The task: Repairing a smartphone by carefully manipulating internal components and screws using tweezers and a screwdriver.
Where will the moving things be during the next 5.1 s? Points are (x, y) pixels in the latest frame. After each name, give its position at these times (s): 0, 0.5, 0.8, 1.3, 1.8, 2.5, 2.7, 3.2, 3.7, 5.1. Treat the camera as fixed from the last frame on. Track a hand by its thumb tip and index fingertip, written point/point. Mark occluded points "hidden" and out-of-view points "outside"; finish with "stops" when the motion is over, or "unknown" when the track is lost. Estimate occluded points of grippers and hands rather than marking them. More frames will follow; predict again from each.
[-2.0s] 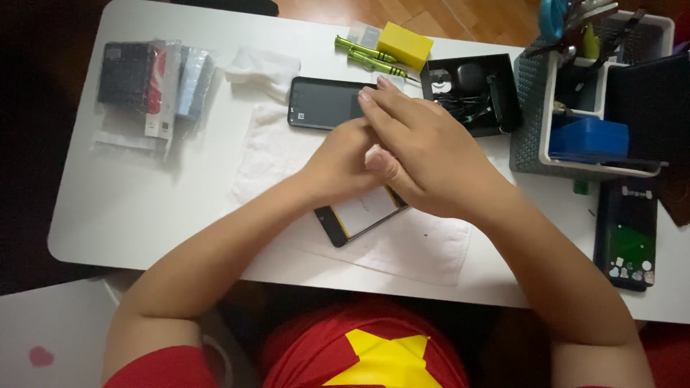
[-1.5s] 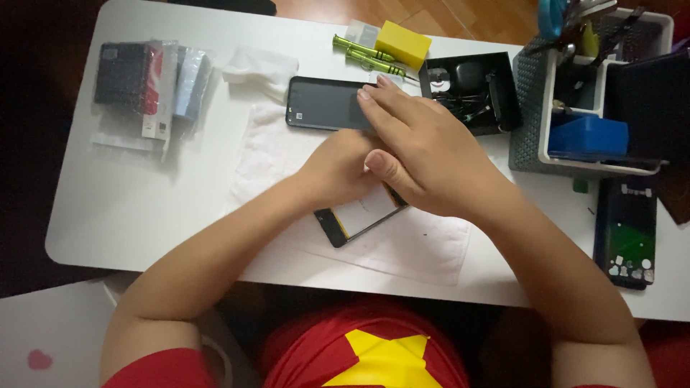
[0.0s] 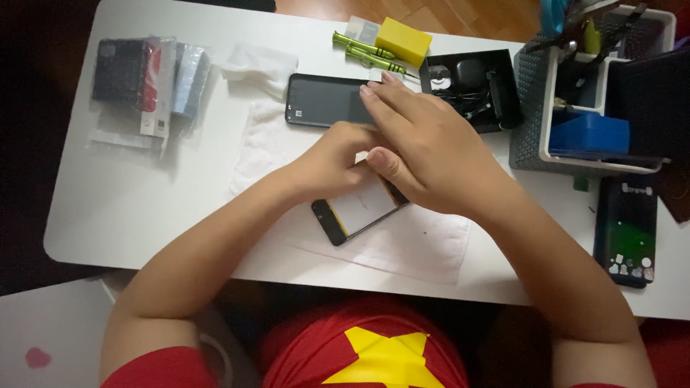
opened smartphone with white battery: (362, 205) (363, 204) (374, 198) (366, 192) stops
red screwdriver: hidden hidden (413, 160) (452, 160) (424, 208) stops
small silver cylindrical magnet: hidden hidden (442, 110) (442, 110) (444, 106) (394, 151) (387, 153) (389, 156) (395, 153) (395, 154)
black motherboard cover plate: (397, 192) (397, 192) (402, 177) (399, 168) (400, 163) (399, 169) stops
left hand: (377, 160)/(400, 160) (397, 162)/(389, 139) (392, 234)/(368, 165) (399, 192)/(383, 169) (406, 190)/(403, 167) (397, 188)/(396, 165) stops
right hand: (371, 151)/(366, 96) (373, 145)/(367, 90) (417, 154)/(425, 155) (455, 158)/(446, 143) (445, 124)/(444, 92) (409, 145)/(410, 139) (402, 151)/(401, 142) (404, 149)/(402, 144) (410, 146)/(408, 141) (409, 144)/(408, 140)

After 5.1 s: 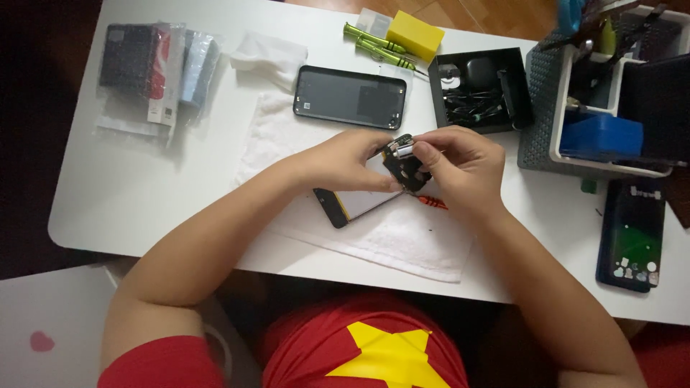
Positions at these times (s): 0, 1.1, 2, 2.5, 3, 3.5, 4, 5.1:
opened smartphone with white battery: (371, 183) (368, 166) (373, 175) stops
small silver cylindrical magnet: (405, 150) (408, 195) (433, 169) (437, 163) (437, 167) (426, 169) (431, 161) (427, 167)
black motherboard cover plate: (409, 166) (402, 145) (404, 159) stops
narrow black speaker cover strip: (331, 208) (330, 198) (330, 190) stops
left hand: (405, 186)/(404, 163) (391, 136)/(383, 134) (429, 191)/(423, 179) (440, 192)/(425, 193) (434, 177)/(433, 158) (419, 154)/(417, 157) (419, 156)/(417, 151) (416, 167)/(415, 166)
right hand: (419, 140)/(418, 136) (411, 186)/(410, 185) (443, 148)/(434, 149) (450, 142)/(441, 143) (451, 148)/(442, 145) (441, 152)/(436, 148) (445, 147)/(441, 144) (434, 155)/(432, 152)

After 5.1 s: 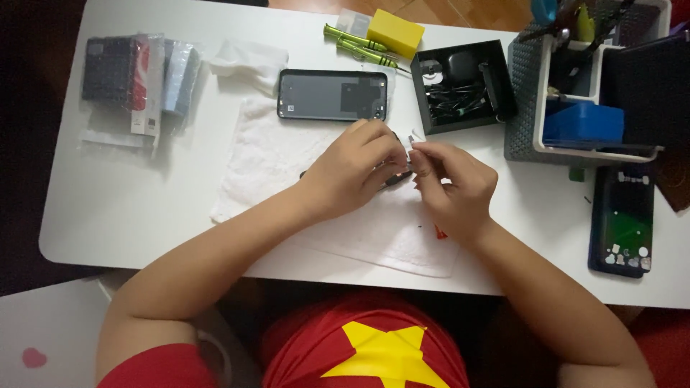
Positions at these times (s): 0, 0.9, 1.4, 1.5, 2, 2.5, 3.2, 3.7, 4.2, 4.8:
black phone back cover: (332, 95) (323, 89) (311, 64) (309, 65) (315, 70) stops
small silver cylindrical magnet: (410, 164) (438, 153) (436, 156) (436, 156) (436, 156) (436, 156) (435, 156) (450, 140) (422, 160) (431, 169)
black motherboard cover plate: (390, 156) (390, 156) (390, 156) (390, 156) (390, 156) (390, 156) (392, 160) (394, 160) (392, 157) (353, 105)
clear plastic screw box: (378, 71) (378, 71) (370, 98) (362, 100) (363, 108) (369, 112) (377, 106) stops
left hand: (399, 164)/(398, 163) (326, 108)/(336, 100) (309, 89)/(322, 85) (327, 90)/(332, 90) (361, 109)/(354, 113) (364, 111)/(364, 117) (394, 199)/(378, 134) (393, 134)/(390, 141) (403, 155)/(397, 133) (367, 117)/(372, 114)
right hand: (415, 152)/(414, 148) (448, 143)/(458, 140) (398, 90)/(376, 87) (389, 93)/(391, 97) (376, 99)/(378, 100) (378, 105)/(379, 104) (440, 170)/(441, 154) (451, 151)/(456, 143) (428, 154)/(422, 155) (449, 156)/(457, 143)

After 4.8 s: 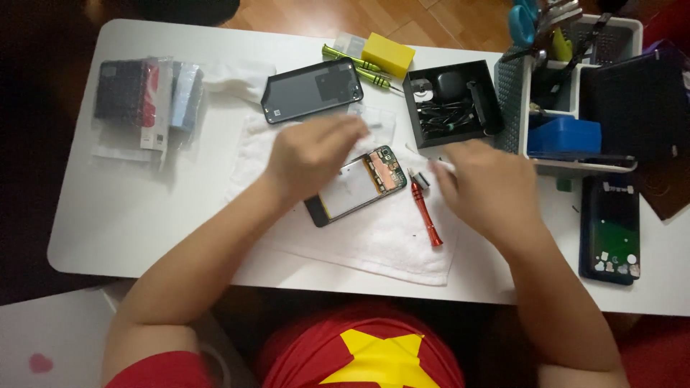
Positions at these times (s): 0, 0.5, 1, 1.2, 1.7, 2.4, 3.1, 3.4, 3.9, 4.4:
opened smartphone with white battery: (355, 186) (355, 186) (352, 183) (346, 183) (346, 183) (346, 183) (361, 182) (354, 189) (369, 154) (369, 174)
red screwdriver: (425, 212) (425, 212) (425, 212) (423, 185) (401, 174) (365, 159) (405, 220) (405, 220) (398, 219) (457, 166)
small silver cylindrical magnet: (422, 181) (417, 173) (419, 169) (429, 151) (432, 154) (407, 177) hidden hidden hidden hidden
black motherboard cover plate: (348, 124) (319, 85) stops
narrow black speaker cover strip: (316, 210) (316, 210) hidden hidden hidden hidden hidden (319, 225) (365, 208) (379, 220)
metal tweezers: hidden hidden hidden hidden hidden hidden (433, 155) (444, 157) (454, 151) (454, 151)
left hand: (360, 133)/(365, 130) (328, 98)/(329, 96) (398, 187)/(396, 180) (399, 184)/(405, 157) (407, 188)/(404, 179) (399, 174)/(384, 163) (400, 209)/(394, 174) (377, 214)/(351, 165) (367, 122)/(370, 123) (388, 157)/(375, 134)
right hand: (438, 168)/(445, 156) (424, 179)/(419, 166) (426, 176)/(424, 168) (432, 157)/(428, 145) (439, 154)/(431, 138) (417, 167)/(411, 160) (451, 151)/(458, 152) (465, 161)/(467, 158) (399, 231)/(410, 211) (442, 135)/(436, 169)

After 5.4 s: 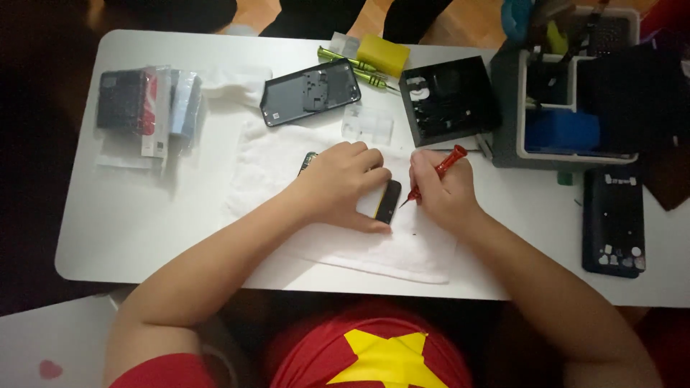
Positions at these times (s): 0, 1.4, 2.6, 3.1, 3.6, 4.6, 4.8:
red screwdriver: (436, 175) (454, 161) (407, 166) (412, 159) (405, 164) (387, 176) (388, 176)
narrow black speaker cover strip: (389, 202) (280, 81) (325, 104) stops
left hand: (389, 234)/(382, 178) (277, 78)/(288, 71) (375, 178)/(375, 171) (358, 159)/(358, 157) (370, 173)/(368, 170) (369, 174)/(367, 171) (371, 180)/(370, 174)
right hand: (416, 151)/(415, 190) (439, 138)/(431, 172) (399, 172)/(408, 185) (403, 167)/(404, 174) (388, 177)/(391, 176) (389, 190)/(389, 177) (390, 188)/(391, 181)

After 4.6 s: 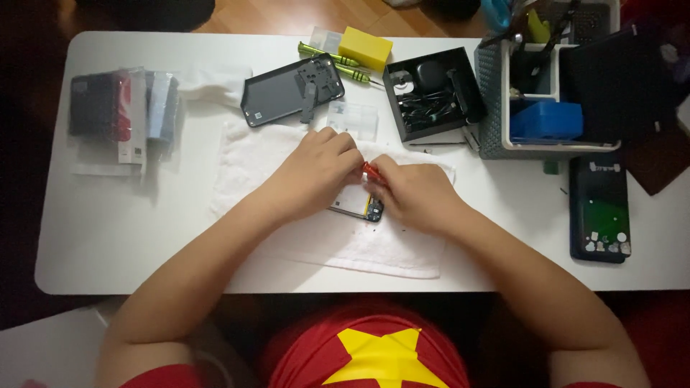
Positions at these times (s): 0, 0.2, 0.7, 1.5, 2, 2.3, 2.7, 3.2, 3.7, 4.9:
opened smartphone with white battery: (343, 194) (343, 195) (337, 189) (337, 189) (337, 189) (341, 191) (347, 194) (345, 193) (362, 169) (362, 167)
red screwdriver: (374, 174) (375, 173) (402, 150) (392, 160) (415, 142) (412, 140) (419, 159) (420, 173) stops
metal tweezers: (439, 144) (439, 144) (439, 144) (439, 144) (439, 144) hidden hidden hidden (423, 143) (419, 144)
left hand: (355, 173)/(354, 169) (358, 178)/(357, 173) (349, 153)/(345, 157) (286, 80)/(288, 80) (333, 147)/(332, 116) (336, 222)/(348, 166) (370, 219)/(364, 167) (356, 218)/(345, 179) (365, 136)/(369, 139) (361, 134)/(371, 140)
right hand: (377, 187)/(376, 174) (377, 185)/(378, 179) (392, 155)/(392, 156) (381, 166)/(387, 168) (404, 147)/(397, 161) (408, 145)/(410, 133) (413, 162)/(418, 147) (431, 162)/(431, 152) (437, 147)/(431, 139) (423, 148)/(431, 148)

